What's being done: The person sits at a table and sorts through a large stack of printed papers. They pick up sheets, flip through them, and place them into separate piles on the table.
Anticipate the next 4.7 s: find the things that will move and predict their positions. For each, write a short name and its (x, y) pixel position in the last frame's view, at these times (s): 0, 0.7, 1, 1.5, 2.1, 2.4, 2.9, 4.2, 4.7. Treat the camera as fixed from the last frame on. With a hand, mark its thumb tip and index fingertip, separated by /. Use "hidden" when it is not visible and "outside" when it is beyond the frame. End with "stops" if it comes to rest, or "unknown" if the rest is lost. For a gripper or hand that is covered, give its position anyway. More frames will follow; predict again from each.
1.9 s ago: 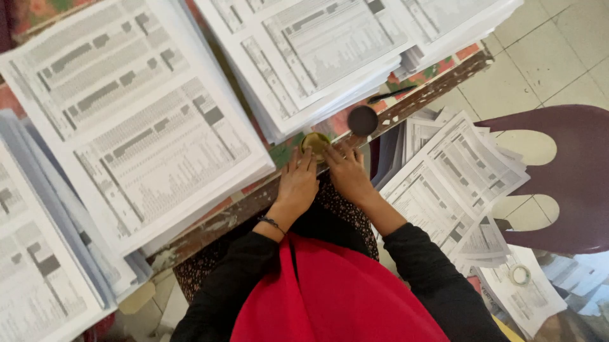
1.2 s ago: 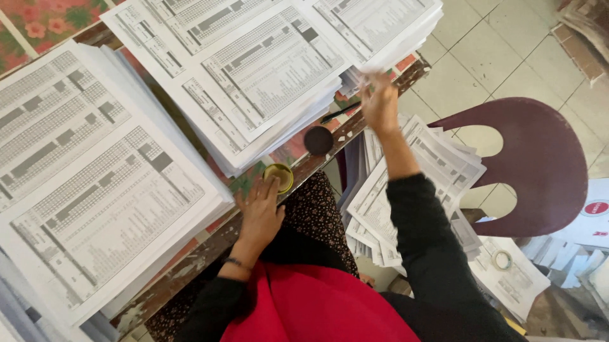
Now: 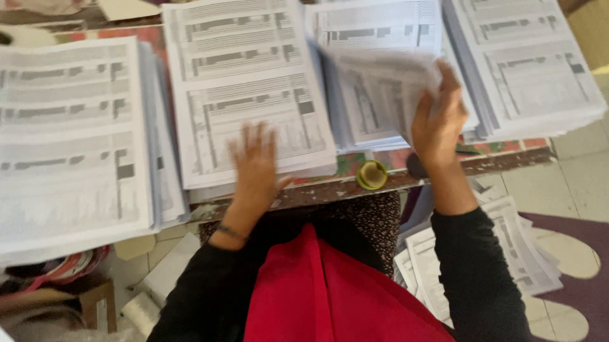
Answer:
set of printed forms: (383, 93) (244, 119) (302, 66) (374, 16) (250, 140) (248, 154) (256, 163) (243, 73) (288, 95)
single printed sheet: (67, 143) (67, 143) (61, 148) (177, 119) hidden hidden hidden hidden hidden
left hand: (292, 179)/(274, 131) (162, 221)/(114, 177) (102, 247)/(102, 230) (228, 184)/(231, 171) (162, 221)/(189, 230) (208, 210)/(210, 209) (218, 221)/(224, 231) (166, 90)/(159, 69) (210, 116)/(211, 95)
right hand: (430, 94)/(443, 65) (295, 120)/(295, 119) (367, 59)/(382, 64) outside (245, 237)/(253, 239) (251, 242)/(256, 225) (323, 199)/(324, 191) (345, 91)/(345, 83) (352, 137)/(353, 142)

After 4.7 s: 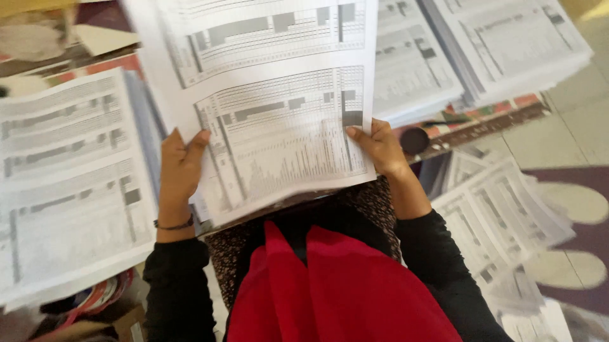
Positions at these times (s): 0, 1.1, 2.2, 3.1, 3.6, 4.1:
set of printed forms: (271, 95) (520, 217) (486, 208) stops
set of printed forms: hidden hidden (516, 63) (452, 69) (410, 72) (393, 99)
left hand: (202, 128)/(200, 108) (359, 145)/(369, 146) (358, 186)/(366, 164) (359, 135)/(368, 109) (355, 137)/(359, 125) (351, 143)/(346, 128)
right hand: (341, 124)/(342, 129) (493, 277)/(498, 281) (404, 156)/(399, 142) unknown

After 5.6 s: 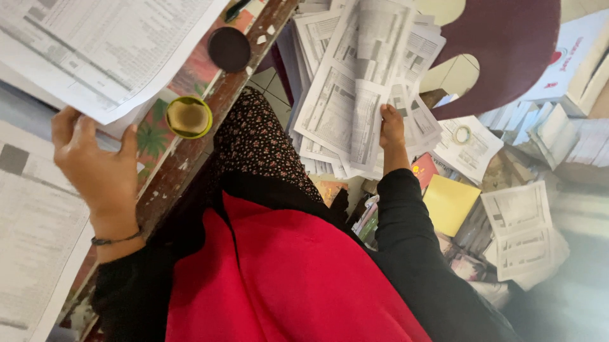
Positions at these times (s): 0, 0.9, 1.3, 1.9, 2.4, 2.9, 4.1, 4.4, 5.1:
set of printed forms: (379, 81) (367, 81) (372, 80) (372, 79) (372, 78) (372, 80) (351, 105) stops
set of printed forms: (100, 43) (143, 6) (150, 6) (154, 8) (153, 8) (154, 6) (106, 16) (85, 8) (13, 31)
left hand: (129, 126)/(103, 122) (130, 126)/(100, 125) (129, 127)/(102, 121) (132, 128)/(107, 124) (133, 126)/(106, 130) (135, 124)/(107, 127) (145, 132)/(115, 120) (143, 129)/(126, 124) (119, 209)/(93, 201)
right hand: (382, 104)/(377, 106) (382, 97)/(376, 98) (382, 98)/(377, 100) (383, 96)/(376, 98) (382, 96)/(376, 96) (346, 102)/(339, 91) (211, 146)/(197, 133) (190, 105)/(172, 86) (116, 38)/(113, 48)

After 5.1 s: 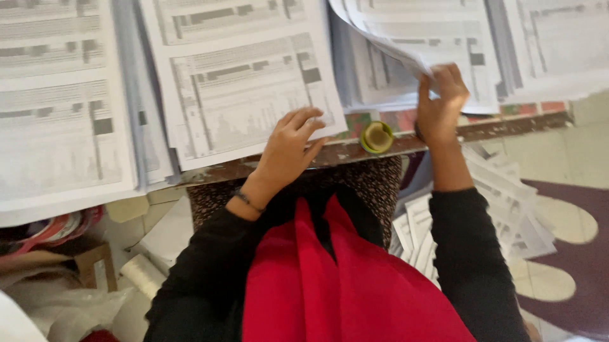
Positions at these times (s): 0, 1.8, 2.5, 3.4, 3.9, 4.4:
set of printed forms: (409, 38) (306, 15) outside (110, 195) (239, 36) (360, 40)
single printed sheet: (57, 100) (45, 133) hidden hidden hidden hidden
left hand: (335, 143)/(333, 126) (162, 165)/(163, 162) (144, 187)/(160, 188) (177, 166)/(149, 134) (171, 36)/(152, 15) (203, 76)/(195, 62)
right hand: (430, 76)/(426, 79) outside (220, 214)/(225, 214) (348, 137)/(355, 109) (366, 55)/(372, 34) (342, 87)/(344, 70)

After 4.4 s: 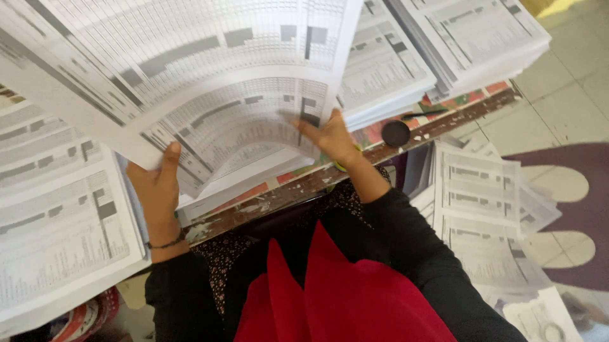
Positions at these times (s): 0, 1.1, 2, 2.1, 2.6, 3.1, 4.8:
set of printed forms: (219, 85) (539, 208) (484, 216) stops
set of printed forms: hidden hidden hidden (473, 73) (486, 49) (405, 62) (203, 82)
single printed sheet: (57, 214) hidden hidden hidden hidden hidden (172, 150)
left hand: (177, 143)/(170, 135) (376, 175)/(383, 167) (347, 183)/(349, 162) (346, 184)/(348, 163) (357, 167)/(358, 143) (337, 132)/(340, 125) (268, 191)/(264, 177)
right hand: (295, 121)/(294, 108) (472, 254)/(475, 250) (362, 176)/(353, 162) (359, 171)/(351, 163) (471, 99)/(465, 58) (362, 126)/(360, 103) (261, 55)/(254, 53)

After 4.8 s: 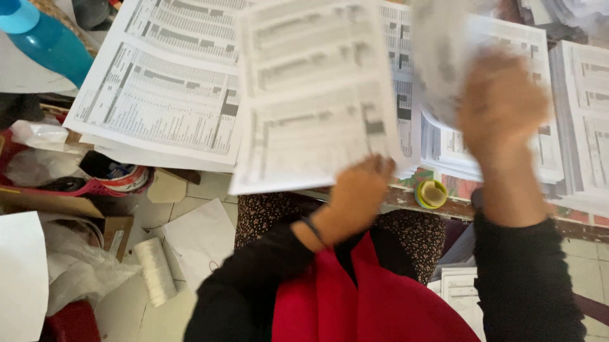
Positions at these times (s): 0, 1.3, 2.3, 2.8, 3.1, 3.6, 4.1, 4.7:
set of printed forms: (447, 57) (357, 109) (437, 53) (430, 44) (406, 66) (534, 190) outside outside
left hand: (378, 177)/(384, 163) (293, 151)/(279, 137) (336, 22)/outside (333, 61)/(324, 46) (310, 73)/(298, 60) (413, 150)/(401, 148) (415, 160)/(425, 159) (428, 203)/(441, 199)
right hand: (506, 64)/(509, 59) (388, 174)/(391, 173) (484, 95)/(490, 96) (444, 109)/(446, 99) (441, 136)/(439, 127) (463, 227)/(467, 217) outside (488, 293)/(514, 297)

